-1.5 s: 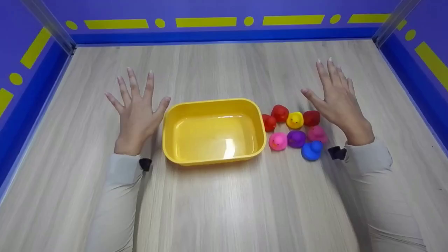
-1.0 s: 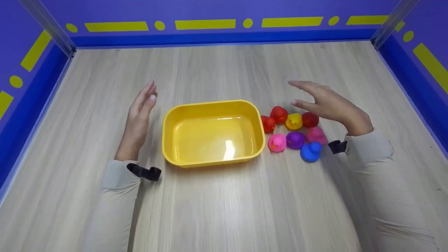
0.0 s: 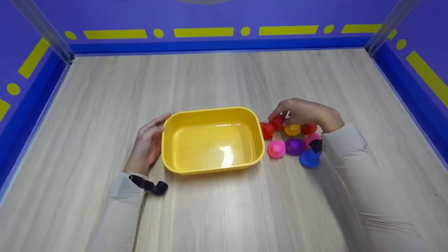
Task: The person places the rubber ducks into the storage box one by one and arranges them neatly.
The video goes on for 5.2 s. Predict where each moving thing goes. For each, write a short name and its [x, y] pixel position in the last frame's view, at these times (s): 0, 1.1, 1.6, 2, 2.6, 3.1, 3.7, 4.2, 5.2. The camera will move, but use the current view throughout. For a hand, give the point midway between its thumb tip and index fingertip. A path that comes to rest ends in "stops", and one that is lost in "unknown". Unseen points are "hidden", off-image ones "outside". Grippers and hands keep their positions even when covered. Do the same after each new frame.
red rubber duck: [277, 122] [276, 115] [270, 110] [258, 108] [232, 111] [213, 118] [198, 127] [190, 132] [187, 136]
right hand: [279, 127] [278, 119] [272, 114] [261, 112] [235, 114] [216, 120] [199, 128] [192, 134] [190, 139]

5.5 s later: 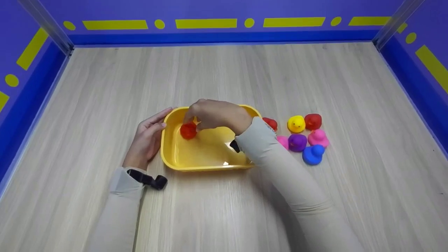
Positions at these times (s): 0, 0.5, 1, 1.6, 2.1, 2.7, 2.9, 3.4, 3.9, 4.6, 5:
right hand: [194, 132] [210, 122] [235, 115] [263, 119] [272, 126] [274, 131] [275, 130] [276, 130] [276, 127] [274, 125] [274, 122]

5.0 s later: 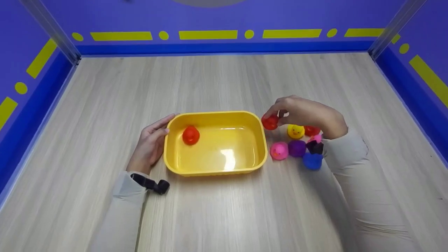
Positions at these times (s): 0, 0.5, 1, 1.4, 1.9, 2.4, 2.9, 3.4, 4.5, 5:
red rubber duck: [270, 122] [264, 118] [254, 116] [238, 123] [224, 126] [213, 131] [208, 133] stops
right hand: [273, 128] [268, 123] [258, 121] [243, 126] [229, 129] [217, 135] [212, 136] [210, 136] [213, 134] [221, 128]

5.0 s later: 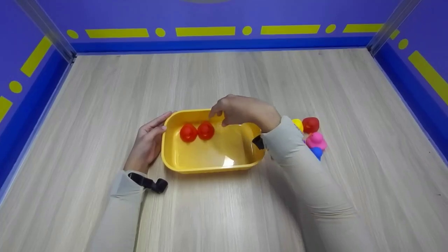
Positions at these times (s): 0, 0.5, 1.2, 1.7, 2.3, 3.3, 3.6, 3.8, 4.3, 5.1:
right hand: [219, 126] [231, 121] [256, 116] [276, 117] [290, 124] [296, 131] [296, 132] [296, 132] [297, 130] [292, 125]

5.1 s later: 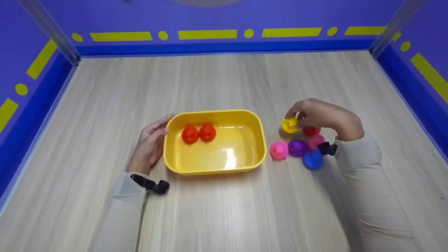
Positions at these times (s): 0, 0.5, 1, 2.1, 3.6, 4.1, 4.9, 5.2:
yellow rubber duck: [290, 125] [284, 121] [276, 118] [254, 117] [227, 129] [225, 131] stops
right hand: [294, 128] [287, 124] [280, 121] [258, 121] [231, 132] stops

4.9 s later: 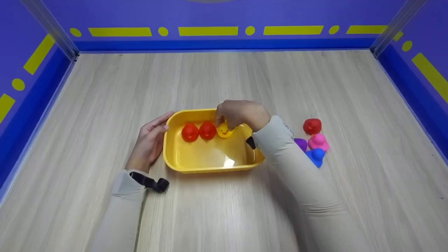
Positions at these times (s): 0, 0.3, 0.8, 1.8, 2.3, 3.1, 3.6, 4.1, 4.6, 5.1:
red rubber duck: [312, 127] [312, 127] [312, 127] [312, 127] [312, 127] [312, 127] [311, 127] [311, 126] [308, 126] [300, 119]
right hand: [228, 131] [228, 130] [229, 128] [259, 116] [285, 115] [309, 122] [313, 127] [312, 130] [310, 129] [302, 123]

